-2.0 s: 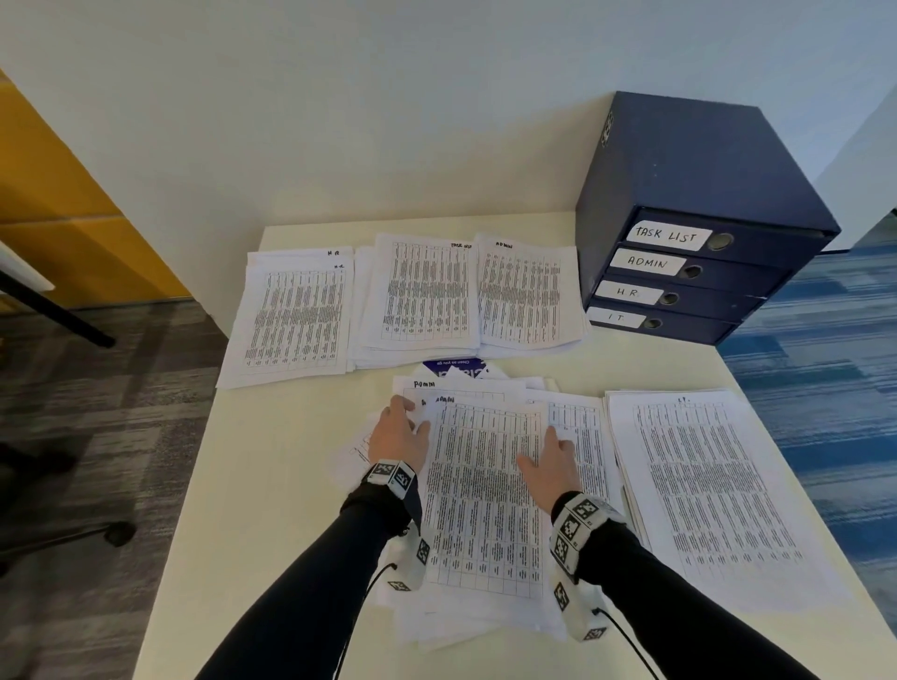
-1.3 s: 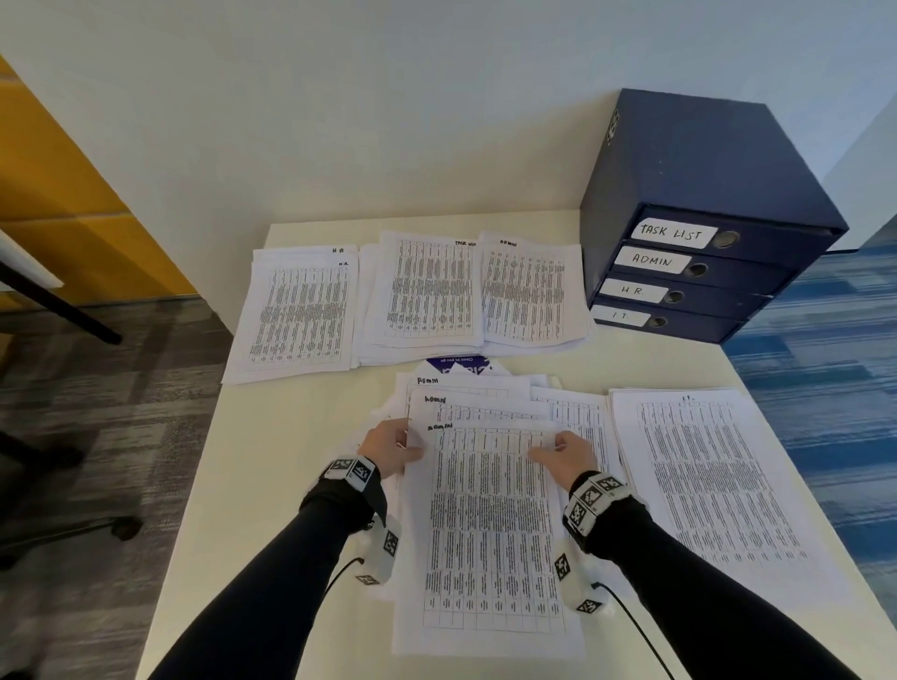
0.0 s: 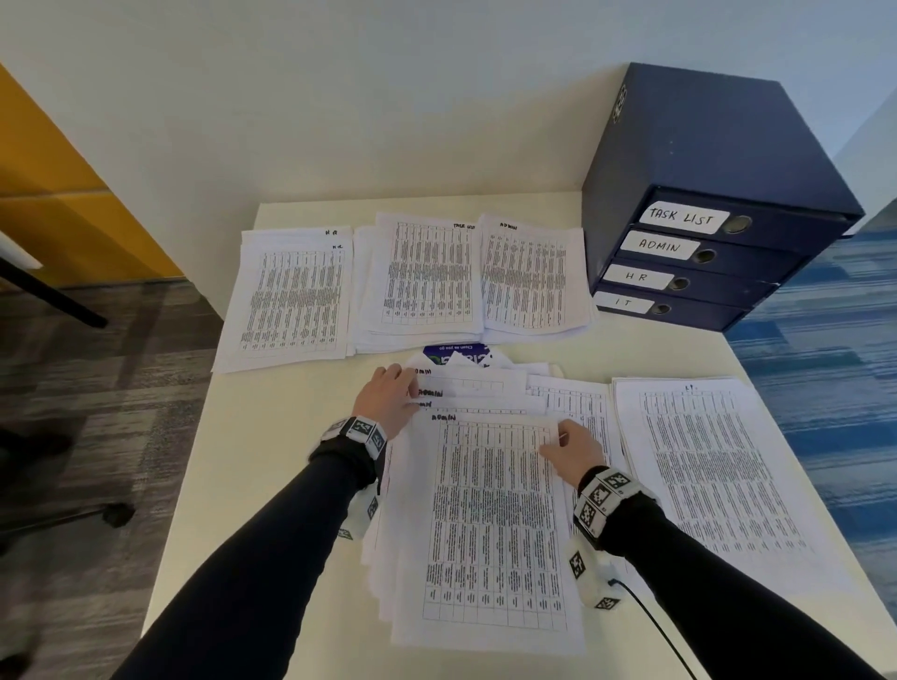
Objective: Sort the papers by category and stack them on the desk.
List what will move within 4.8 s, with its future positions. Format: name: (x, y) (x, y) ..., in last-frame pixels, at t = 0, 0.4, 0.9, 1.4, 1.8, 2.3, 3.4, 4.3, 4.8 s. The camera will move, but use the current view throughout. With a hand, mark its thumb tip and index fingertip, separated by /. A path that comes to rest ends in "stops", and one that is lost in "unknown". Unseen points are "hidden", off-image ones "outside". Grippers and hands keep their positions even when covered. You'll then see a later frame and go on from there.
bunch of printed sheets marked Admin: (491, 522) (478, 540) (483, 539) (477, 543) (481, 545) (501, 540) (486, 520) (493, 537) (495, 552)
left hand: (418, 400)/(413, 391) (402, 409)/(392, 416) (399, 417)/(412, 421) (417, 408)/(422, 382) (421, 406)/(423, 383) (420, 414)/(422, 403) (402, 373)/(401, 363) (418, 421)/(385, 401) (420, 483)/(413, 451)
right hand: (542, 445)/(546, 444) (527, 456)/(537, 442) (523, 442)/(538, 433) (530, 448)/(545, 451) (531, 447)/(545, 455) (530, 437)/(545, 441) (527, 435)/(534, 428) (534, 444)/(538, 431) (529, 463)/(534, 435)

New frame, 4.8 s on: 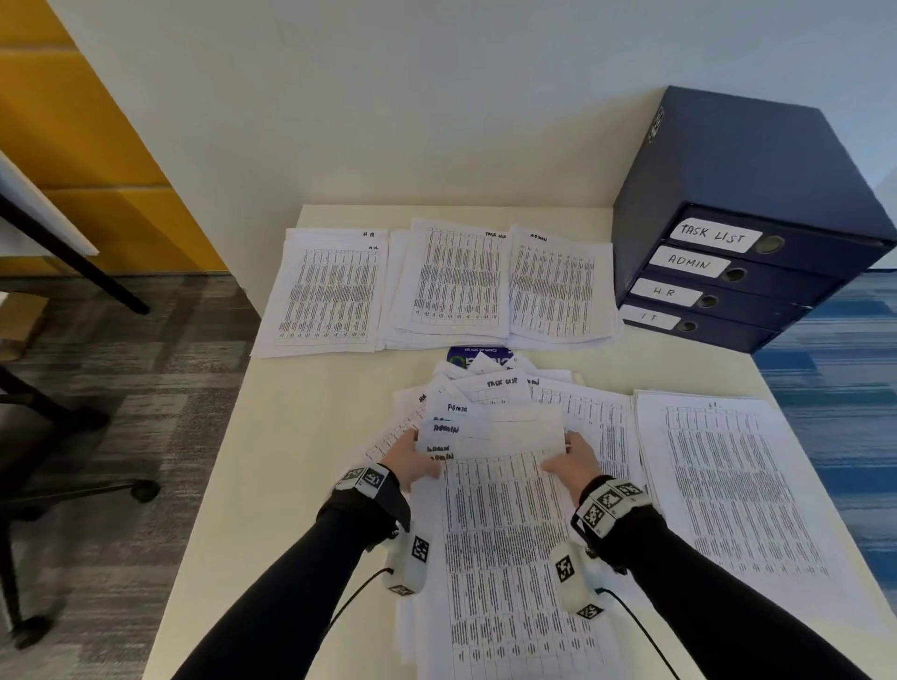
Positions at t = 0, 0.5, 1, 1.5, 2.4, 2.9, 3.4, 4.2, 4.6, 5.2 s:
bunch of printed sheets marked Admin: (507, 550) (485, 557) (474, 545) (448, 530) (451, 520) (449, 520) (444, 523) (451, 525) (462, 481) (503, 343)
printed sheet marked Admin: (611, 451) (582, 463) (582, 399) (547, 315) (465, 522) (455, 518) (451, 517) (408, 527) hidden hidden
printed sheet marked Admin: hidden hidden hidden (610, 496) (587, 478) (548, 297) (523, 362) (484, 513) (465, 485) (509, 356)
left hand: (439, 475)/(433, 445) (416, 477)/(419, 441) (407, 455)/(396, 403) (385, 431)/(398, 435) (412, 437)/(404, 433) (383, 440)/(401, 432) (379, 420)/(399, 425) (420, 429)/(408, 412) (410, 426)/(401, 400) (447, 326)/(401, 289)
right hand: (546, 466)/(553, 439) (567, 391)/(556, 378) (591, 331)/(577, 331) (661, 260)/(649, 250) (569, 399)/(562, 389) (642, 262)/(634, 255) (620, 337)/(614, 327) (495, 412)/(490, 405) (517, 390)/(563, 363) (526, 327)/(578, 294)

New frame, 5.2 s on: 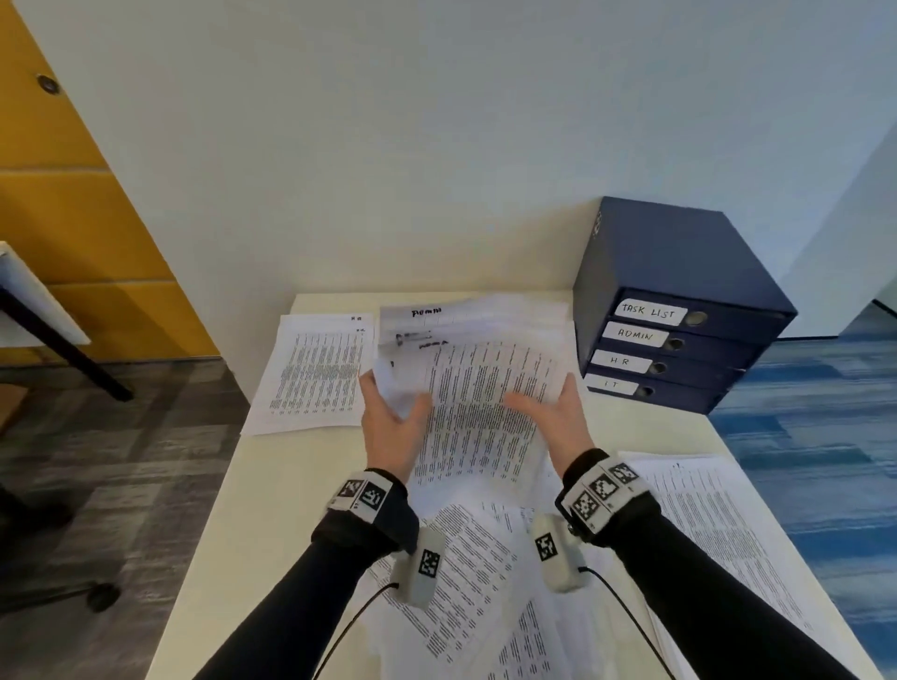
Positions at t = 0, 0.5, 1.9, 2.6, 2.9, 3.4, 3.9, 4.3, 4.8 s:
bunch of printed sheets marked Admin: (476, 409) (473, 415) (468, 399) (530, 354) stops
printed sheet marked Admin: (479, 418) (473, 418) (468, 401) (530, 353) (523, 349) hidden hidden hidden hidden
bunch of printed sheets marked Task List: hidden hidden (479, 486) (479, 486) (479, 486) (479, 486) (479, 486) (462, 504) (460, 498)
printed sheet marked HR: (451, 582) (451, 582) (451, 582) (451, 582) (451, 582) (423, 582) (458, 591) (482, 649) (475, 640)
left hand: (426, 394)/(386, 364) (422, 395)/(398, 367) (421, 426)/(402, 410) (471, 389)/(471, 378) (465, 391)/(467, 388) (350, 502)/(360, 488) (399, 503)/(410, 500) (402, 503)/(413, 476) (411, 504)/(408, 501)
right hand: (493, 393)/(538, 364) (535, 368)/(544, 322) (506, 425)/(524, 400) (566, 393)/(569, 400) (561, 406)/(566, 404) (463, 574)/(483, 527) (474, 513)/(488, 502) (520, 570)/(518, 563) (526, 526)/(533, 527)

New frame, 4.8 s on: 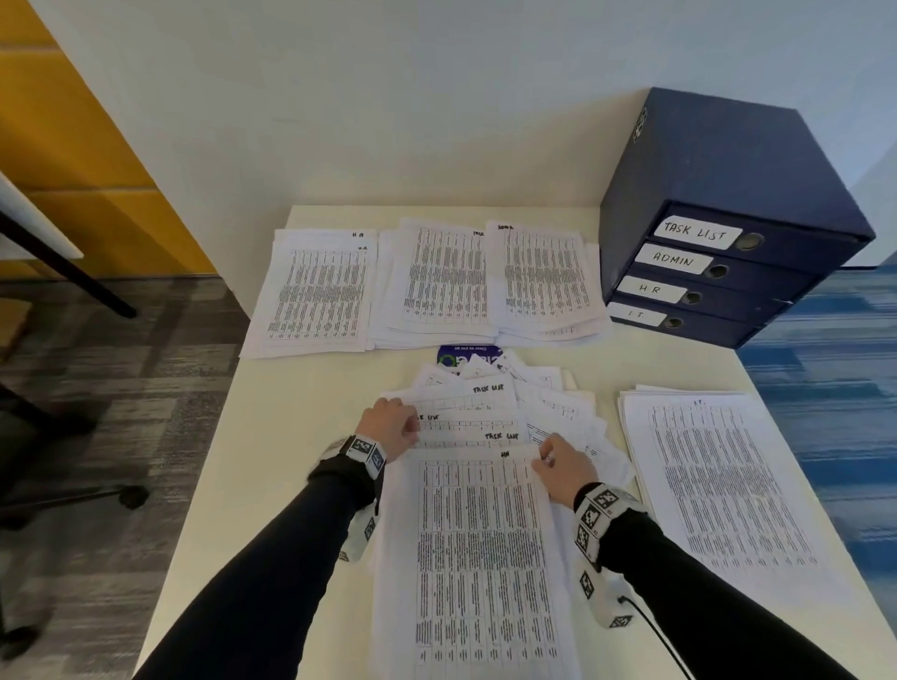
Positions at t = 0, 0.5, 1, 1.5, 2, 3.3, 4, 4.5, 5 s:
bunch of printed sheets marked Task List: (469, 432) (468, 428) (462, 423) (465, 425) (458, 423) (468, 433) (474, 427) (478, 425) (478, 372)
printed sheet marked HR: (479, 558) (473, 559) (464, 544) (461, 560) (473, 547) (483, 566) (498, 554) (498, 550) (469, 475)
left hand: (417, 432)/(414, 429) (421, 425)/(415, 426) (413, 415)/(413, 420) (419, 433)/(424, 435) (383, 413)/(369, 381) (399, 419)/(411, 393) (425, 424)/(424, 422) (452, 428)/(435, 427) (451, 339)/(450, 337)
right hand: (535, 457)/(543, 458) (512, 441)/(516, 416) (518, 423)/(516, 416) (504, 437)/(508, 410) (515, 431)/(518, 429) (519, 446)/(533, 448) (517, 435)/(527, 436) (508, 426)/(517, 422) (528, 454)/(541, 424)

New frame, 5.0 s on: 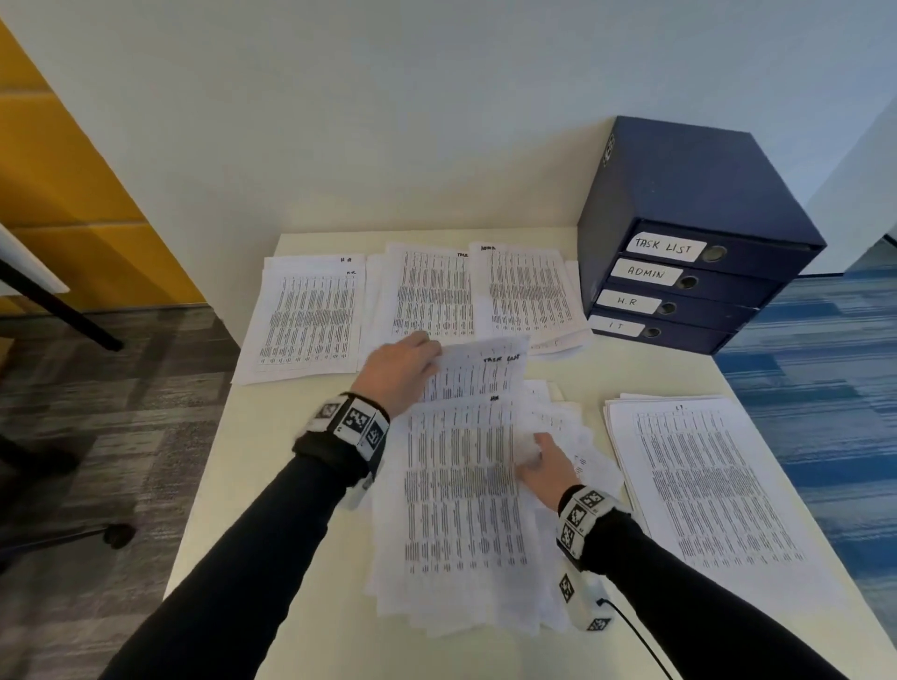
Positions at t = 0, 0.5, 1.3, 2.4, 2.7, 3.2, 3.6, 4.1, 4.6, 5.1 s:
bunch of printed sheets marked Task List: (465, 386) (437, 266) (472, 361) (436, 285) (417, 277) (421, 286) stops
printed sheet marked HR: (462, 491) (451, 489) (451, 489) (451, 489) (451, 489) (457, 519) (481, 545) (499, 565) (488, 532) (485, 533)
left hand: (440, 357)/(438, 355) (373, 211)/(372, 202) (410, 338)/(389, 310) (391, 350)/(373, 333) (368, 335)/(351, 322) (437, 440)/(431, 413) (448, 440)/(457, 441) (384, 415)/(396, 404) (438, 455)/(438, 439) (419, 476)/(417, 460)
right hand: (519, 466)/(531, 437) (548, 430)/(567, 402) (523, 361)/(527, 333) (490, 344)/(495, 329) (474, 327)/(481, 317) (503, 444)/(512, 441) (517, 461)/(529, 453) (532, 476)/(522, 472) (512, 382)/(520, 367) (515, 399)/(522, 403)

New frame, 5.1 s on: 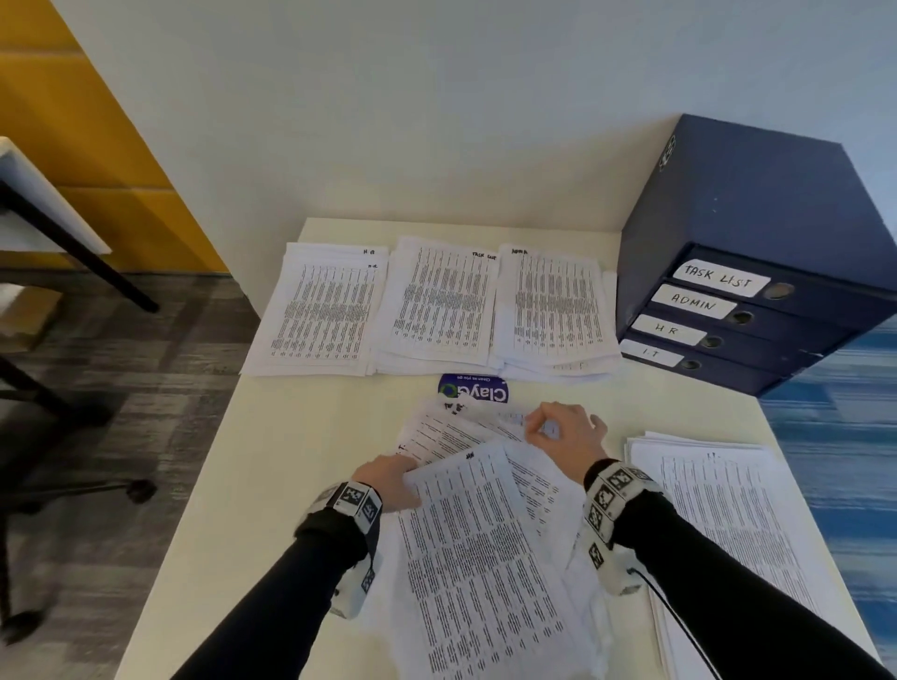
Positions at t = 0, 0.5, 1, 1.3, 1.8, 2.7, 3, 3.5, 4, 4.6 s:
printed sheet marked HR: (479, 564) (472, 529) (432, 542) (432, 520) (414, 534) (405, 506) (407, 502) (409, 491) hidden hidden
printed sheet marked HR: (549, 470) (578, 345) (504, 555) (506, 553) (491, 575) (491, 582) (493, 580) (486, 577) (442, 579) (476, 529)
printed sheet marked HR: hidden hidden hidden (475, 418) (468, 426) (462, 430) (460, 431) (502, 366) (534, 537) (490, 529)
left hand: (417, 495)/(417, 476) (398, 468)/(391, 455) (427, 426)/(418, 447) (414, 486)/(411, 453) (397, 506)/(396, 470) (395, 510)/(400, 476) (395, 510)/(400, 478) (394, 505)/(395, 470) (384, 478)/(382, 458) (416, 467)/(414, 419)
right hand: (527, 428)/(534, 435) (678, 254)/(685, 254) (511, 440)/(517, 442) (485, 416)/(495, 409) (485, 422)/(476, 426) (457, 422)/(456, 409) (458, 421)/(465, 415) (565, 286)/(560, 292) (545, 412)/(549, 403) (507, 478)/(506, 454)

